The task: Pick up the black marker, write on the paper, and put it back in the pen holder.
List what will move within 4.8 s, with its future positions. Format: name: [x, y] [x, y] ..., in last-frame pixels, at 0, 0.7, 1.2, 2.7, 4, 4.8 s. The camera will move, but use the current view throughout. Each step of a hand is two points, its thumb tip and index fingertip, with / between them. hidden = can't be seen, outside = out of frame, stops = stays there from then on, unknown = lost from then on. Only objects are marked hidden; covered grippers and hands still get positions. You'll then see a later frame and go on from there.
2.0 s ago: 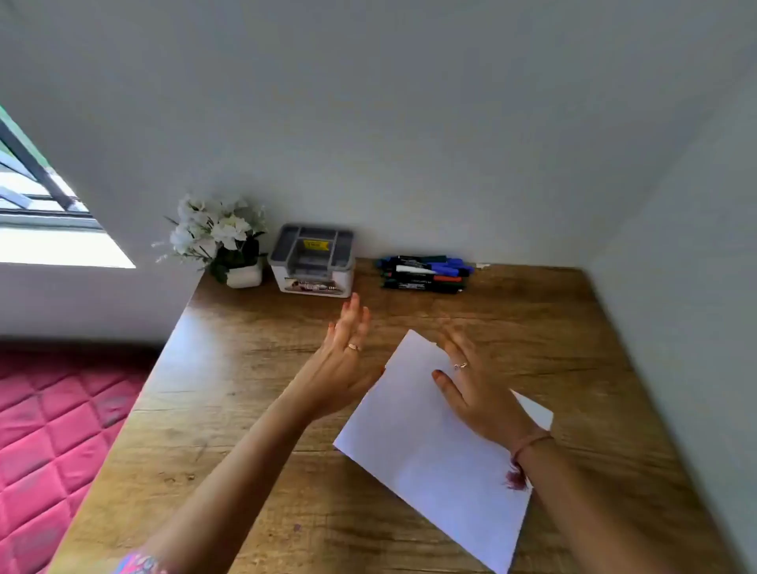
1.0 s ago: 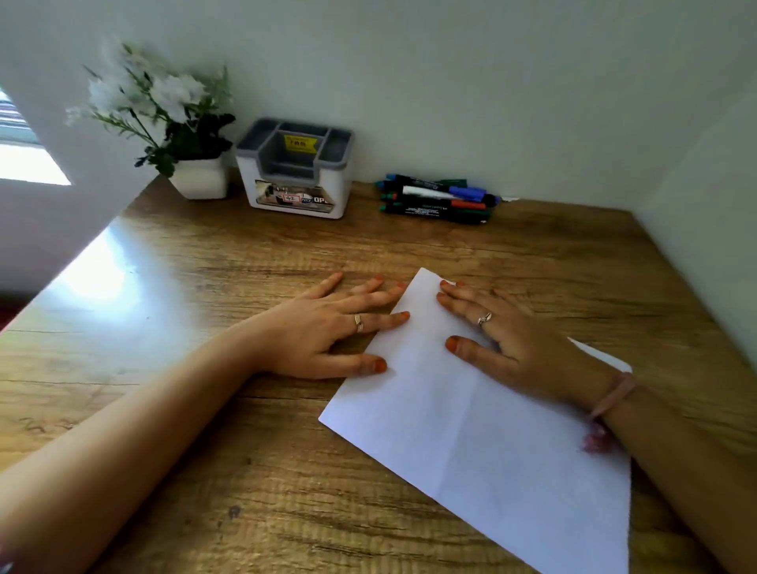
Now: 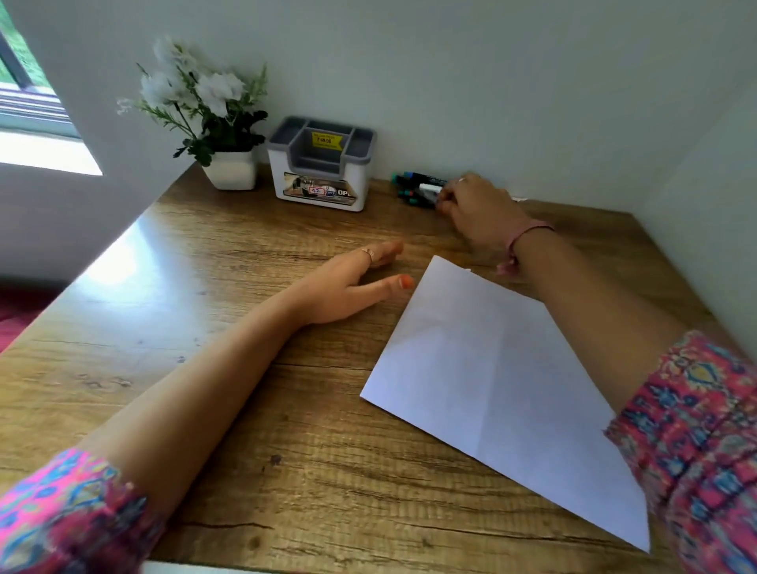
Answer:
black marker with teal end: [422, 201] [470, 228] [471, 229] [457, 334] [441, 329] [442, 324]
left hand: [412, 282]/[406, 240] [434, 261]/[447, 259] [438, 254]/[429, 274] [398, 339]/[416, 303] [382, 368]/[420, 301] [381, 369]/[419, 302]
right hand: [441, 197]/[443, 196] [435, 242]/[423, 245] [442, 239]/[424, 241] [395, 387]/[383, 374] [386, 384]/[379, 384] [386, 377]/[379, 376]

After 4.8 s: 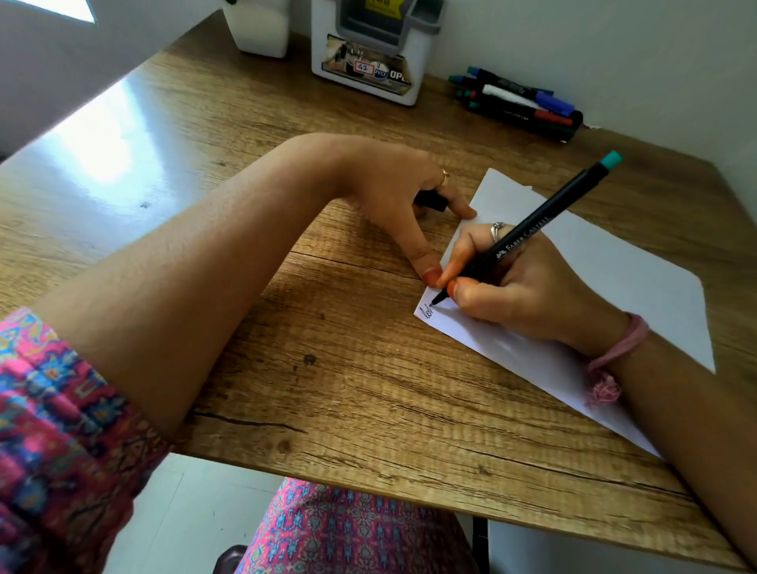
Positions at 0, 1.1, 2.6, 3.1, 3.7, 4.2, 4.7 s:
black marker with teal end: [528, 228] [584, 193] [479, 181] [412, 22] outside outside hidden
left hand: [443, 274]/[482, 212] [446, 183]/[440, 179] [460, 168]/[469, 163] [374, 0]/outside outside outside outside
right hand: [450, 284]/[439, 282] [498, 206]/[496, 189] [503, 187]/[494, 173] [458, 234]/[443, 199] [447, 230]/[437, 196] [446, 233]/[432, 199] [446, 234]/[433, 204]

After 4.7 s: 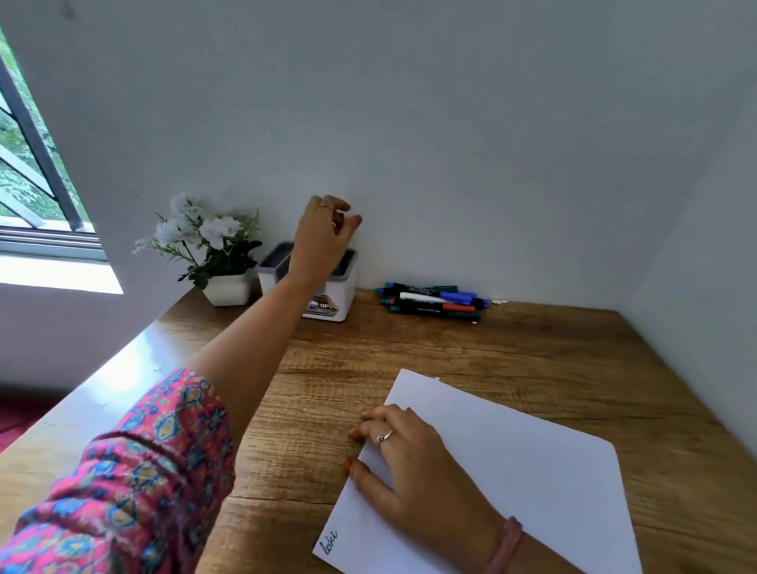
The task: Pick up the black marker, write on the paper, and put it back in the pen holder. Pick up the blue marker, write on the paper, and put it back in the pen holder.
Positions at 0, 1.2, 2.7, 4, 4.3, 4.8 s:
blue-capped marker: [439, 295] [388, 283] [453, 362] [409, 434] stops
left hand: [356, 214]/[345, 208] [368, 279]/[365, 254] [390, 376]/[399, 385] [358, 474]/[389, 413] stops
right hand: [340, 459]/[337, 425] [369, 421]/[366, 396] [426, 366]/[400, 371] [355, 506]/[349, 501] [353, 511]/[343, 512] [354, 512]/[349, 507]

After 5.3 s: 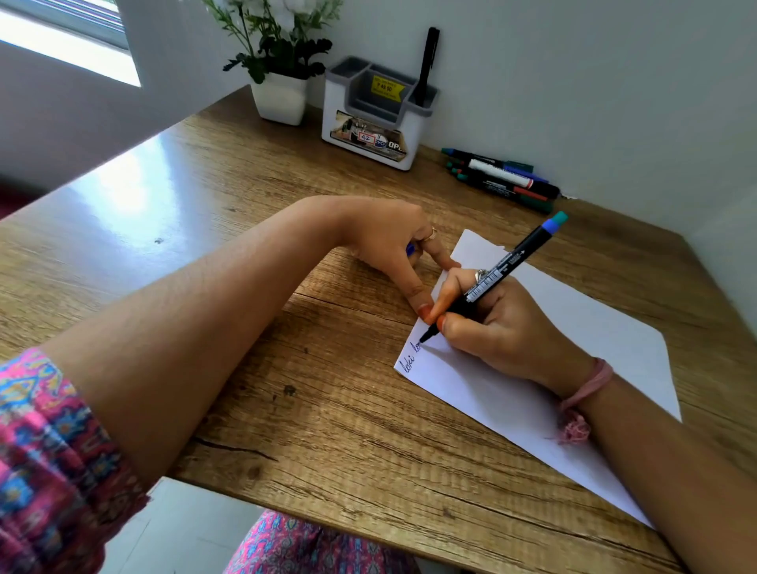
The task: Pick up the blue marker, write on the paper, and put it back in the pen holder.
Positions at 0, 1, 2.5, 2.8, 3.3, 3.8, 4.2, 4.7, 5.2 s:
blue-capped marker: [496, 276] [497, 272] [473, 235] [480, 223] [475, 198] outside [438, 45] [441, 60] [442, 60]
left hand: [434, 305]/[463, 264] [435, 305]/[462, 267] [432, 216]/[439, 193] [448, 187]/[448, 170] [438, 139]/[449, 117] outside [456, 12]/outside [445, 44]/[436, 12] [507, 132]/[506, 124]
right hand: [440, 318]/[431, 317] [440, 314]/[430, 314] [489, 232]/[464, 219] [505, 229]/[481, 210] [459, 247]/[478, 221] [435, 269]/[438, 241] [428, 271]/[430, 242] [427, 269]/[430, 239] [436, 265]/[435, 244]

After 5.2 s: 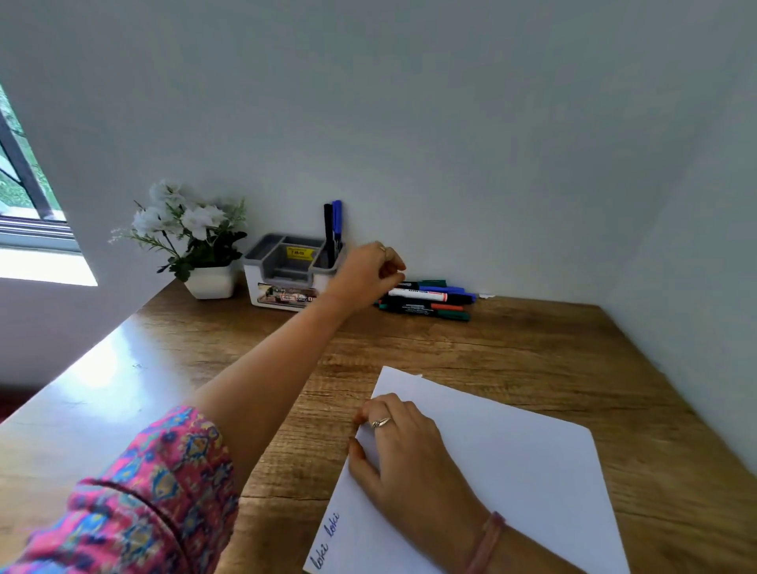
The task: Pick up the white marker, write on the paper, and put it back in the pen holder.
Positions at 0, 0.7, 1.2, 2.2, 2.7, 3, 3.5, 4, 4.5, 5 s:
white whiteboard marker: [423, 295] [430, 297] [415, 281] [404, 394] [439, 340] [438, 341] [439, 351] [403, 427] [396, 430] [387, 431]
left hand: [401, 271]/[401, 264] [401, 292]/[402, 283] [381, 287]/[384, 276] [391, 340]/[406, 369] [428, 368]/[419, 398] [426, 368]/[430, 390] [395, 349]/[433, 402] [354, 453]/[378, 411] [358, 450]/[381, 391] [354, 455]/[378, 395]
right hand: [339, 432]/[341, 404] [341, 435]/[350, 403] [347, 432]/[351, 402] [387, 366]/[380, 384] [416, 346]/[405, 362] [418, 349]/[400, 343] [438, 334]/[422, 336] [368, 444]/[351, 445] [362, 477]/[360, 472] [347, 483]/[351, 469]

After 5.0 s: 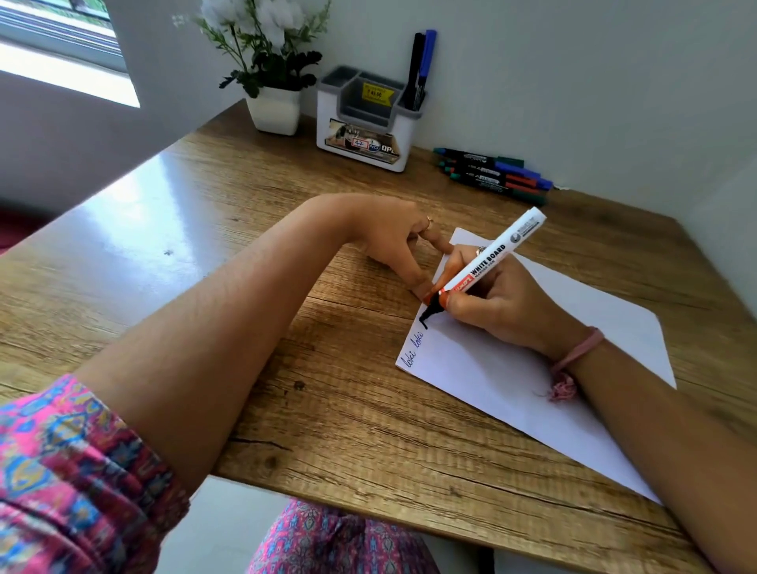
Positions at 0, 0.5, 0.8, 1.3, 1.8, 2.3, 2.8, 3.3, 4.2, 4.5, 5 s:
white whiteboard marker: [486, 264] [488, 265] [489, 264] [490, 257] [494, 256] [498, 249] [517, 236] [488, 239] [463, 216] [463, 212] [379, 15]
left hand: [435, 290]/[456, 247] [438, 291]/[459, 246] [440, 291]/[460, 247] [440, 292]/[460, 246] [441, 290]/[458, 246] [437, 281]/[452, 231] [413, 251]/[432, 203] [415, 243]/[431, 214] [448, 171]/[450, 155] [450, 169]/[456, 146] outside
right hand: [439, 303]/[444, 292] [444, 302]/[447, 292] [446, 296]/[447, 289] [442, 295]/[450, 287] [447, 293]/[455, 287] [447, 284]/[456, 280] [498, 221]/[472, 212] [473, 230]/[474, 228] [477, 231]/[456, 225] [473, 228]/[458, 215] [453, 266]/[442, 260]

